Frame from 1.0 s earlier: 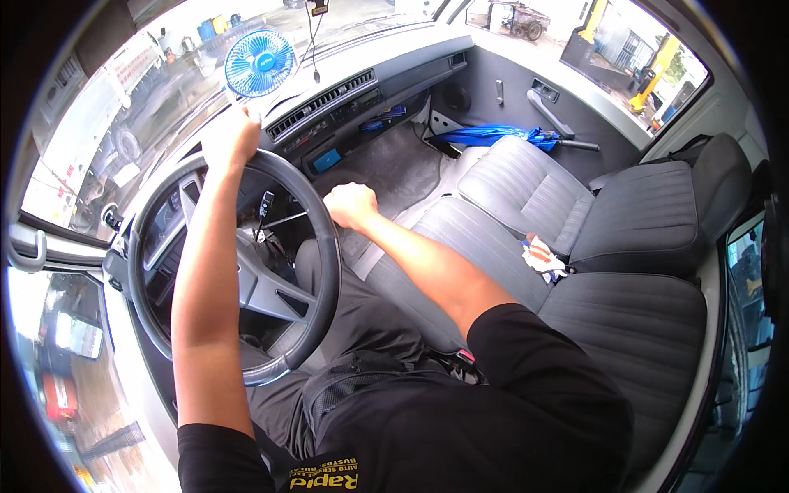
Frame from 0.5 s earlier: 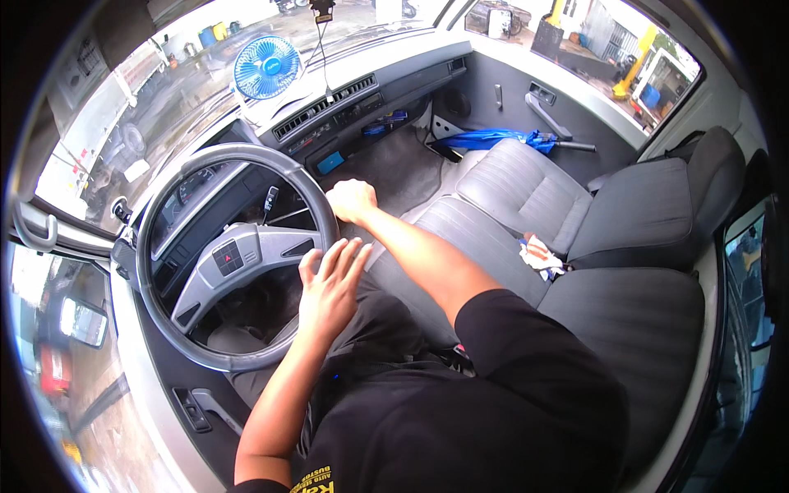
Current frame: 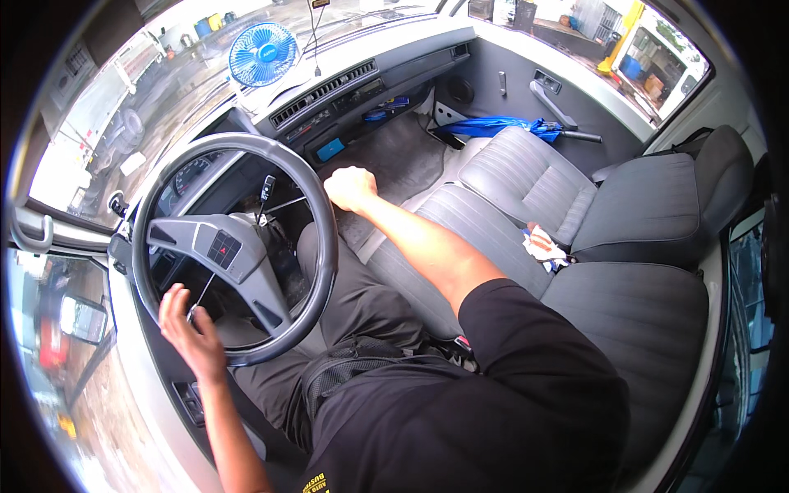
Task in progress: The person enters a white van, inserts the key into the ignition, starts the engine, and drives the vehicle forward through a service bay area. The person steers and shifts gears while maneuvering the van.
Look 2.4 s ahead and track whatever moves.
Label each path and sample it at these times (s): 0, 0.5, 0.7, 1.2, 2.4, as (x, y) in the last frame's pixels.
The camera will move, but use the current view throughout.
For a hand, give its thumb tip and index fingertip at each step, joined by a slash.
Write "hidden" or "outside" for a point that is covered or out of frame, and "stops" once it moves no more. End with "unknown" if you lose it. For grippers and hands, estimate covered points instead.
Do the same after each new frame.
left hand: (197, 308)/(180, 289) (217, 137)/(216, 142) (302, 147)/(291, 155) (355, 216)/(341, 219) (152, 179)/(148, 175)

